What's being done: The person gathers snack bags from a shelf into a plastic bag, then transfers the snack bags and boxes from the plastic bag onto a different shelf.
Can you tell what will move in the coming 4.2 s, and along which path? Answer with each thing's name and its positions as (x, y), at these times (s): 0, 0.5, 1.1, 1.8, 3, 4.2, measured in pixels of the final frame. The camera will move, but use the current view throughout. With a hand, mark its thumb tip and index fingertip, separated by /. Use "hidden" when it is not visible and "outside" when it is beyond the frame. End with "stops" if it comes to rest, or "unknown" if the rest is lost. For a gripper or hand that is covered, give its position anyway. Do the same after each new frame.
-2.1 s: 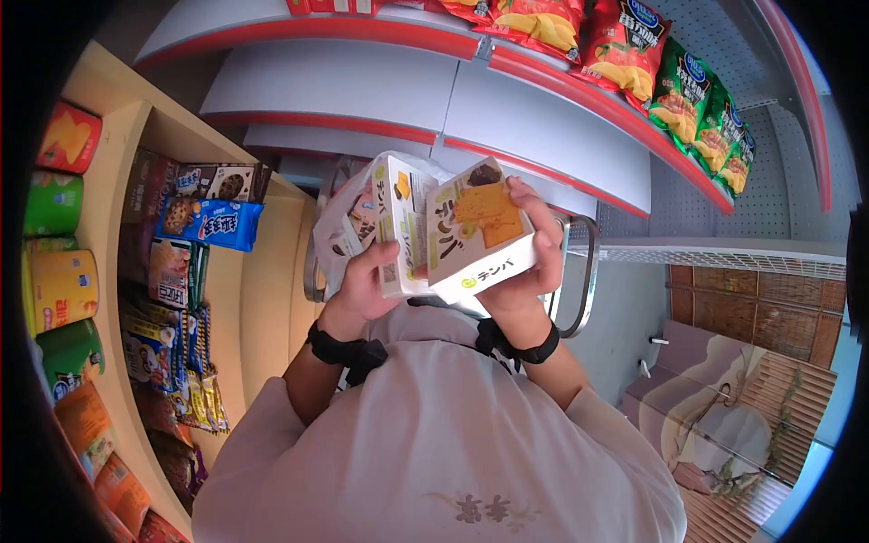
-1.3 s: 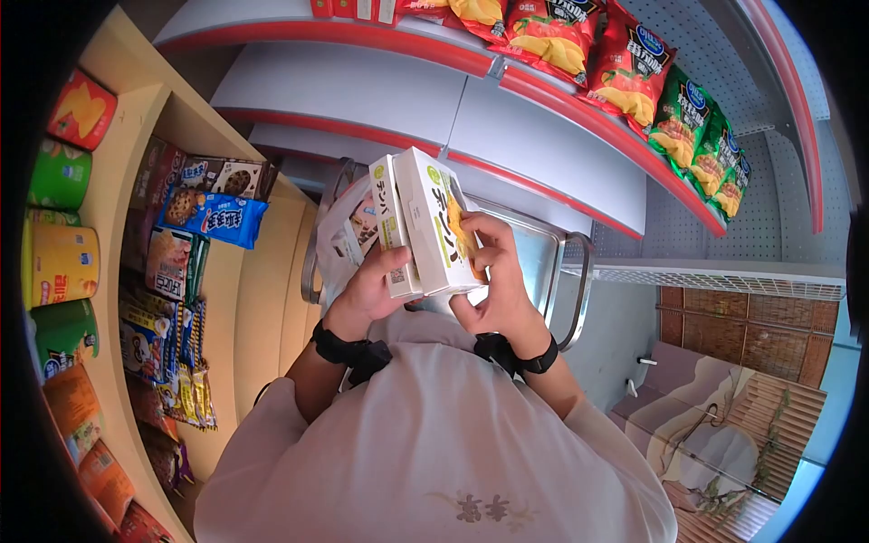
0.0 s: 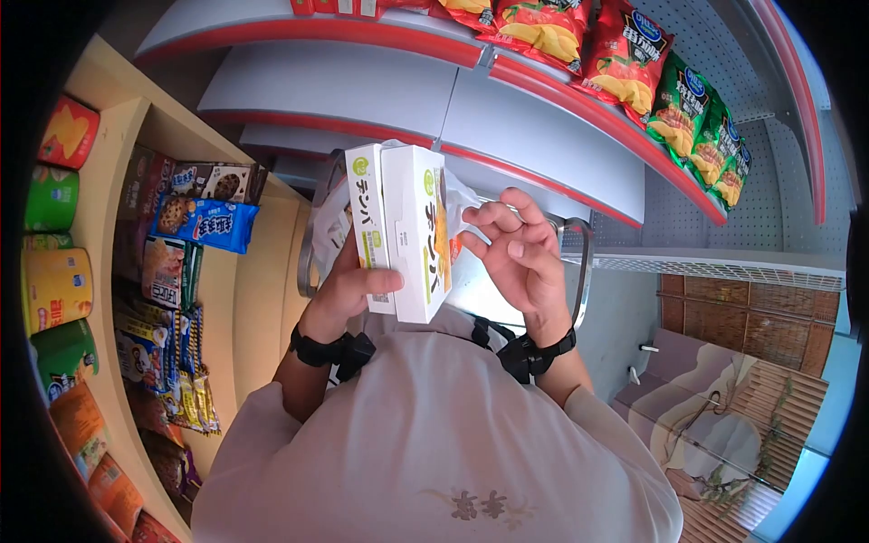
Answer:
white cracker box: (369, 227) (355, 240) (350, 247) (357, 254) (359, 246) (359, 242)
white cracker box: (415, 233) (416, 257) (416, 260) (422, 272) (424, 263) (424, 260)
left hand: (395, 281)/(403, 200) (391, 329)/(409, 229) (388, 327)/(414, 248) (392, 341)/(418, 255) (395, 327)/(419, 247) (396, 325)/(420, 247)
right hand: (512, 249)/(502, 190) (522, 276)/(528, 191) (544, 301)/(536, 218) (561, 287)/(548, 198) (557, 278)/(546, 175) (547, 268)/(551, 173)

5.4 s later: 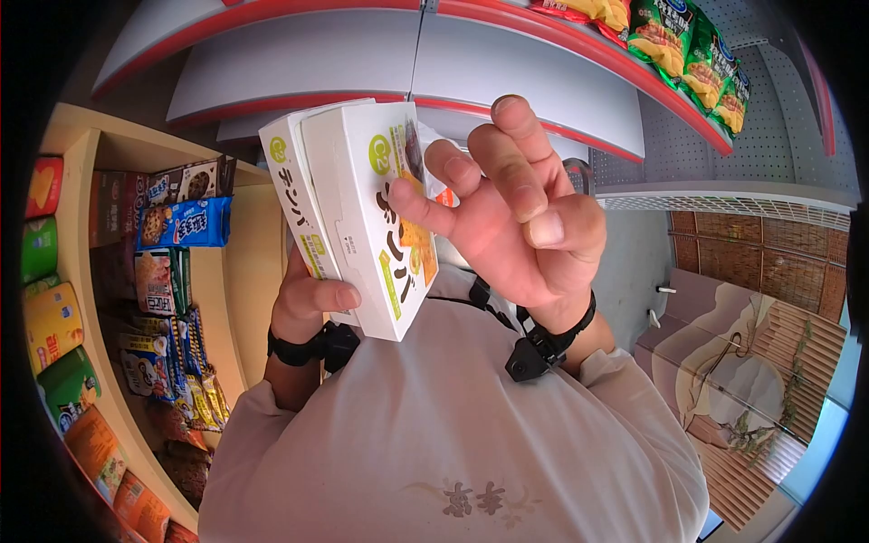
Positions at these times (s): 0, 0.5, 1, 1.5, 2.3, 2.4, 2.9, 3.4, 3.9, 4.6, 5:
white cracker box: (297, 210) (348, 189) (322, 229) (366, 167) (324, 151) (327, 148) (366, 173) (359, 166) (344, 175) (341, 202) (340, 210)
white cracker box: (373, 217) (394, 185) (383, 197) (408, 167) (414, 157) (411, 173) (407, 196) (414, 181) (399, 192) (399, 223) (396, 231)
left hand: (346, 295)/(374, 204) (391, 266)/(346, 140) (310, 167)/(368, 142) (388, 210)/(377, 118) (299, 157)/(347, 124) (298, 158)/(339, 126) (369, 204)/(404, 155) (350, 183)/(397, 156) (341, 193)/(397, 155) (321, 232)/(382, 183) (313, 238)/(380, 197)
right hand: (522, 245)/(505, 86) (394, 253)/(400, 120) (459, 227)/(359, 189) (457, 221)/(471, 107) (463, 198)/(454, 89) (465, 192)/(434, 106) (458, 181)/(400, 170) (470, 182)/(473, 115) (571, 200)/(574, 101) (641, 282)/(667, 135) (654, 316)/(686, 176)

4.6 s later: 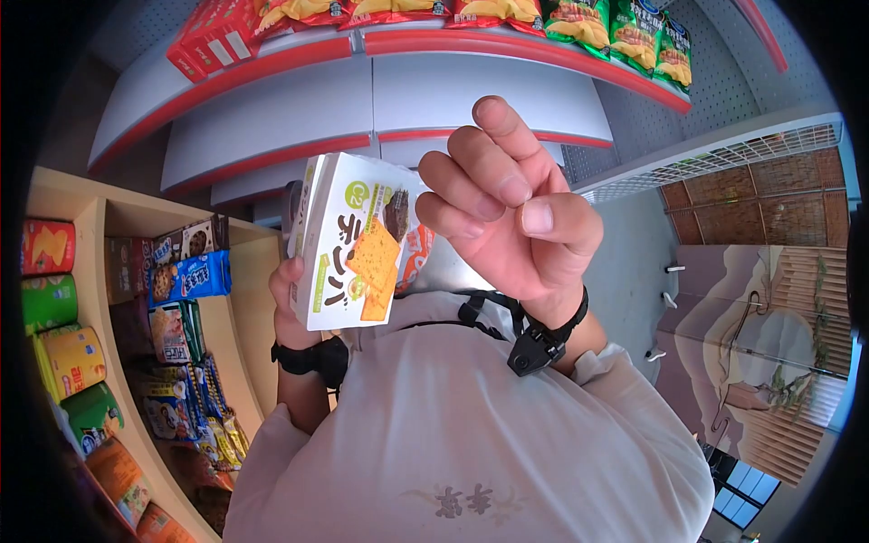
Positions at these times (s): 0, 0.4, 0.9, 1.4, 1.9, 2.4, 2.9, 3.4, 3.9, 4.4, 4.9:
left hand: (292, 259)/(343, 213) (289, 267)/(344, 226) (297, 270)/(349, 226) (291, 265)/(348, 219) (281, 243)/(346, 217) (277, 238)/(342, 208) (277, 239)/(343, 208) (290, 247)/(343, 210) (275, 243)/(343, 211) (286, 252)/(340, 211) (275, 245)/(341, 217)
right hand: (523, 224)/(485, 87) (548, 253)/(498, 109) (565, 266)/(537, 124) (568, 236)/(507, 96) (559, 203)/(492, 73) (539, 186)/(482, 45) (533, 179)/(461, 41) (539, 189)/(481, 47) (539, 171)/(477, 42) (534, 182)/(489, 40) (540, 181)/(489, 51)

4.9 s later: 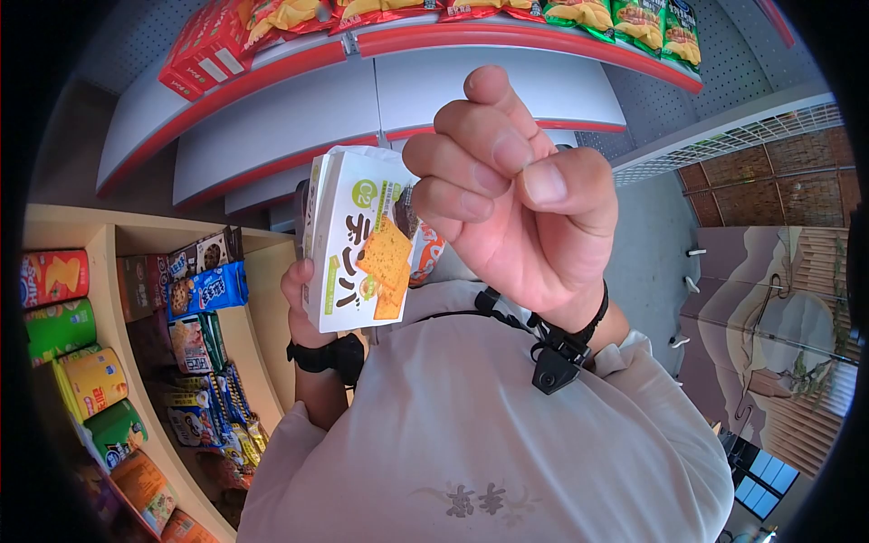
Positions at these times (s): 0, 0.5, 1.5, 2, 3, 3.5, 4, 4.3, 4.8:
white cracker box: (314, 235) (313, 234) (315, 235) (314, 234) (312, 233) (309, 207) (352, 233) (403, 245) (488, 282)
white cracker box: (367, 240) (366, 239) (369, 241) (368, 241) (364, 242) (363, 231) (404, 240) (433, 252) (521, 285)
left hand: (283, 258)/(348, 225) (283, 259)/(345, 223) (288, 260)/(352, 218) (287, 263)/(351, 218) (301, 262)/(349, 212) (282, 246)/(326, 204) (352, 251)/(342, 195) (438, 279)/(400, 208) (526, 314)/(476, 247)
right hand: (535, 193)/(463, 49) (541, 192)/(467, 49) (515, 161)/(474, 52) (504, 155)/(463, 61) (460, 123)/(430, 76) (391, 222)/(390, 181) (401, 196)/(424, 163) (437, 205)/(433, 187) (546, 336)/(523, 217)

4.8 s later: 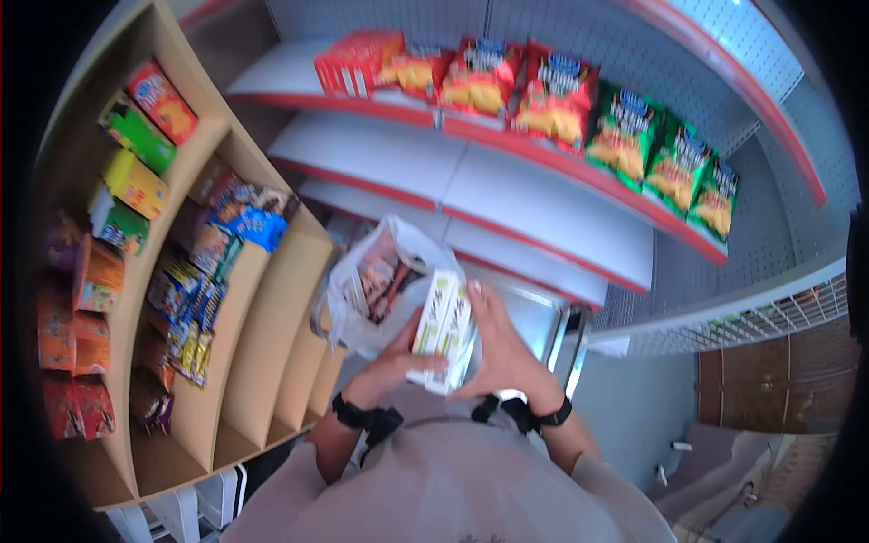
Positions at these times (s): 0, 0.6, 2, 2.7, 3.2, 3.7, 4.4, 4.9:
white cracker box: (432, 326) (402, 262) (348, 238) (333, 167) (273, 93) (320, 51) (315, 61) (300, 66)
white cracker box: (454, 339) (425, 263) (348, 227) (317, 171) (276, 73) (327, 43) (325, 54) (300, 70)
white plastic bag of snacks: (387, 288) (387, 288) (387, 288) (387, 288) (387, 288) (403, 259) (398, 257) (398, 273)
left hand: (444, 362)/(441, 302) (396, 287)/(426, 263) (336, 254)/(369, 229) (298, 213)/(308, 160) (277, 115)/(260, 77) (324, 47)/(322, 35) (320, 41)/(321, 37) (373, 303)/(373, 297)
right hand: (453, 394)/(475, 283) (442, 278)/(440, 260) (372, 237)/(364, 212) (356, 188)/(362, 148) (378, 179)/(385, 143) (423, 250)/(429, 232) (425, 271)/(431, 259) (402, 318)/(397, 303)

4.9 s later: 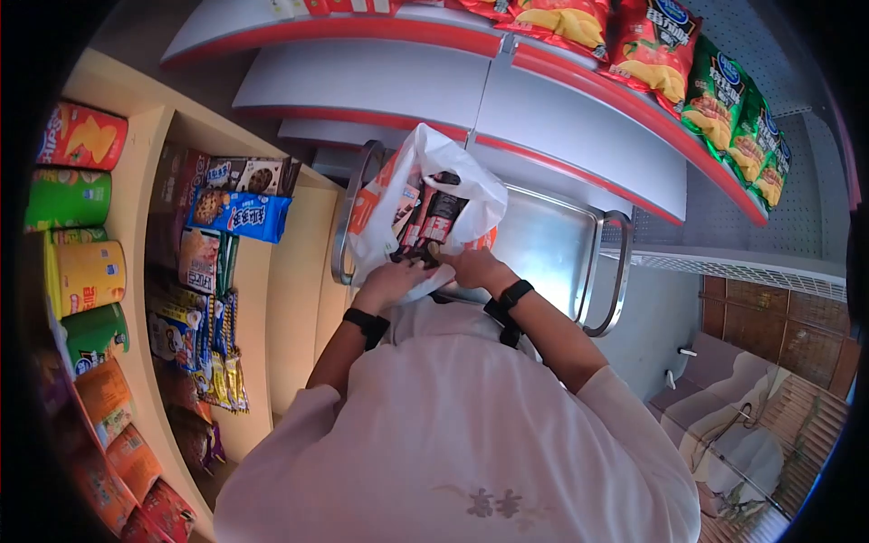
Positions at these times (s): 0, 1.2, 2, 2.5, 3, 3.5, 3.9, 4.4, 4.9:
white plastic bag of snacks: (426, 214) (389, 219) stops
white cracker box: hidden (461, 228) (429, 199) (425, 201) (395, 178) (422, 164) (424, 170) (424, 162) (427, 175)
white cracker box: hidden (469, 257) (449, 230) (534, 165) (445, 182) (488, 188) (464, 167) (463, 168) (462, 178)
left hand: (419, 268)/(414, 258) (443, 281)/(449, 211) (425, 254)/(399, 183) (395, 208)/(437, 194) (435, 216)/(428, 169) (467, 215)/(434, 151) (465, 206)/(441, 153) (480, 213)/(429, 140) (477, 231)/(433, 164)
right hand: (453, 277)/(441, 259) (479, 283)/(492, 204) (468, 253)/(483, 172) (536, 219)/(554, 185) (479, 255)/(465, 211) (486, 216)/(511, 171) (472, 221)/(481, 156) (471, 216)/(489, 144) (470, 225)/(488, 154)

